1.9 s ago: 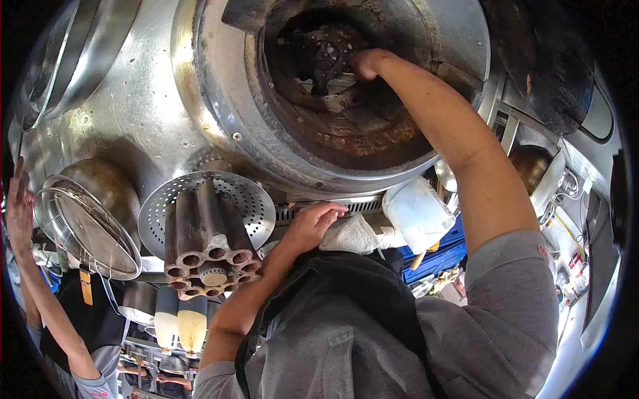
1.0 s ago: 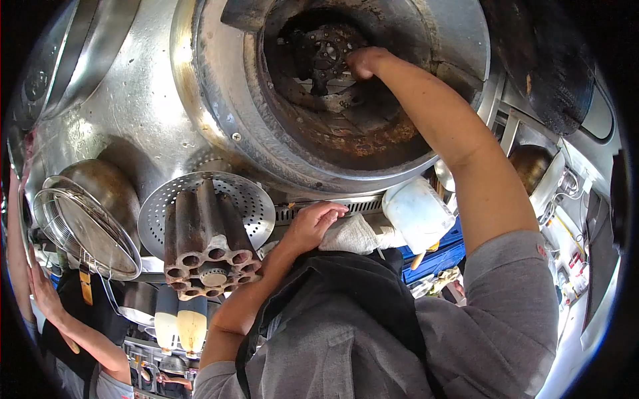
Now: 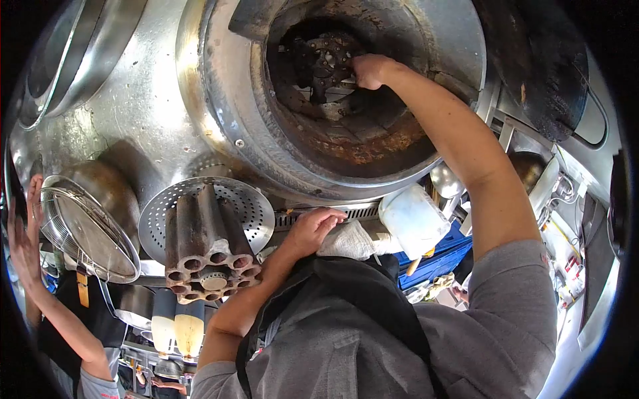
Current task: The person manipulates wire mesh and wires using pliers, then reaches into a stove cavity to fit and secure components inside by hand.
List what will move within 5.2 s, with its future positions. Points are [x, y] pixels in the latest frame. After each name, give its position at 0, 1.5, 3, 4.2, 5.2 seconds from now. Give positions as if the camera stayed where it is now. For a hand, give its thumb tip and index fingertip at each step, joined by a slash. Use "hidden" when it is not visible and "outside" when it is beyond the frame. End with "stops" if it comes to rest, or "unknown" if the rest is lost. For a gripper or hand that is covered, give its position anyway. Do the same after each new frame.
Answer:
right hand: [363, 80]/[362, 75] [358, 77]/[360, 74] [363, 75]/[358, 73] [353, 74]/[346, 71] [351, 73]/[345, 70]

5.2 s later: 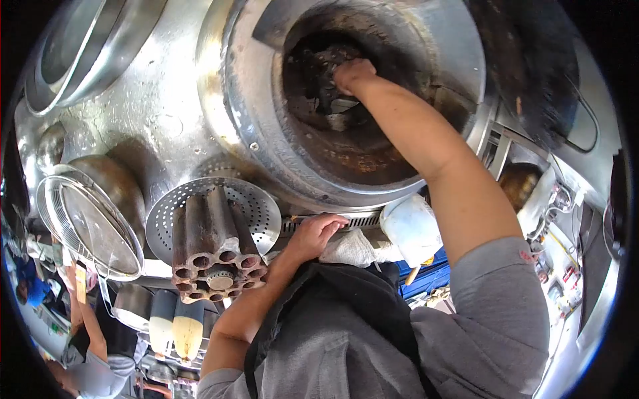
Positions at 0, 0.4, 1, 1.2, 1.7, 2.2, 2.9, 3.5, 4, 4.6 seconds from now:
pliers with black and yellow handles: hidden [471, 148] [489, 258] [486, 256] [483, 240] [481, 235] [491, 240] [480, 225] [481, 220] [492, 225]
left hand: [339, 225]/[345, 222] [360, 251]/[363, 242] [332, 64]/[325, 67] [320, 73]/[318, 77] [327, 75]/[325, 77] [332, 74]/[323, 69] [310, 53]/[300, 51] [319, 74]/[316, 77] [322, 76]/[309, 70] [319, 60]/[309, 55]
right hand: [357, 86]/[351, 82] [468, 178]/[469, 124] [487, 267]/[491, 233] [485, 265]/[487, 234] [483, 247]/[482, 220] [481, 243]/[479, 215] [490, 247]/[488, 218] [480, 235]/[474, 204] [481, 230]/[476, 200] [491, 234]/[489, 204]

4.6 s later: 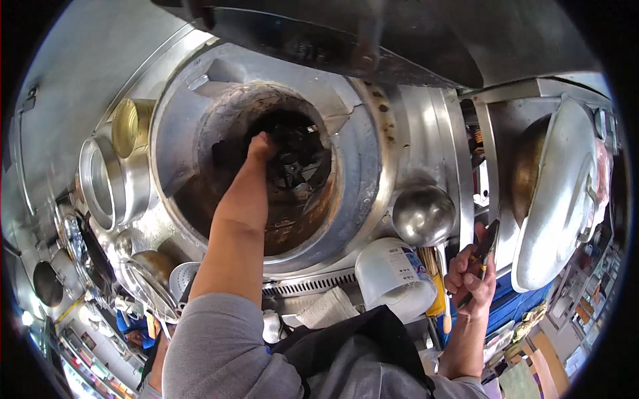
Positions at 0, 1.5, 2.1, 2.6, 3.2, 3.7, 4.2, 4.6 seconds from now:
pliers with black and yellow handles: [478, 259] [460, 255] [458, 254] [470, 257] [463, 256] [460, 256] [458, 254] [460, 259]
left hand: [274, 142]/[269, 140] [268, 146]/[267, 143] [281, 146]/[277, 143] [270, 141]/[266, 144] [281, 155]/[279, 161] [283, 157]/[278, 161] [283, 151]/[279, 153] [281, 141]/[274, 141]
right hand: [465, 279]/[477, 225] [449, 272]/[458, 225] [445, 273]/[454, 225] [459, 273]/[465, 225] [452, 275]/[458, 226] [449, 276]/[456, 227] [446, 273]/[453, 223] [448, 278]/[456, 228]

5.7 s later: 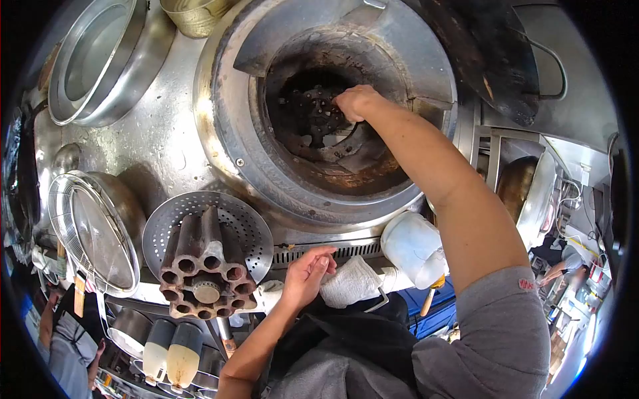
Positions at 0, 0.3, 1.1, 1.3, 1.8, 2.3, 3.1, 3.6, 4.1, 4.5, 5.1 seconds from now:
pliers with black and yellow handles: [334, 102] [335, 101] [338, 101] [336, 101] [337, 103] [336, 103] hidden hidden hidden hidden [373, 114]
right hand: [358, 113]/[350, 110] [359, 115]/[350, 111] [360, 112]/[342, 105] [361, 113]/[344, 107] [361, 111]/[342, 106] [360, 114]/[347, 110] [345, 114]/[339, 108] [346, 116]/[343, 110] [342, 115]/[338, 111] [339, 113]/[337, 110] [392, 135]/[371, 103]

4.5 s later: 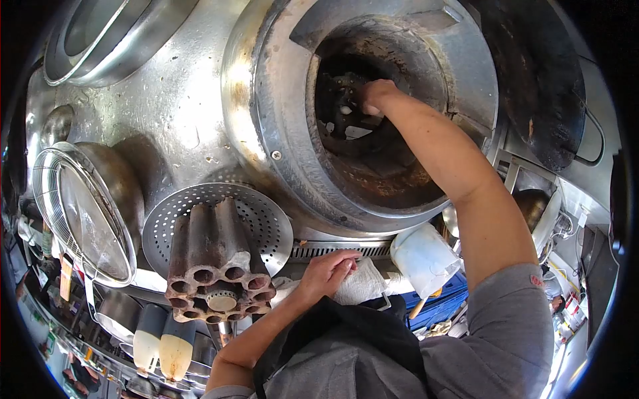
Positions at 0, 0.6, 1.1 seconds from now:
pliers with black and yellow handles: hidden [427, 128] [488, 359]
left hand: [348, 261]/[357, 254] [350, 263]/[358, 256] [403, 294]/[411, 287]
right hand: [373, 109]/[370, 104] [442, 155]/[426, 115] [480, 379]/[492, 332]

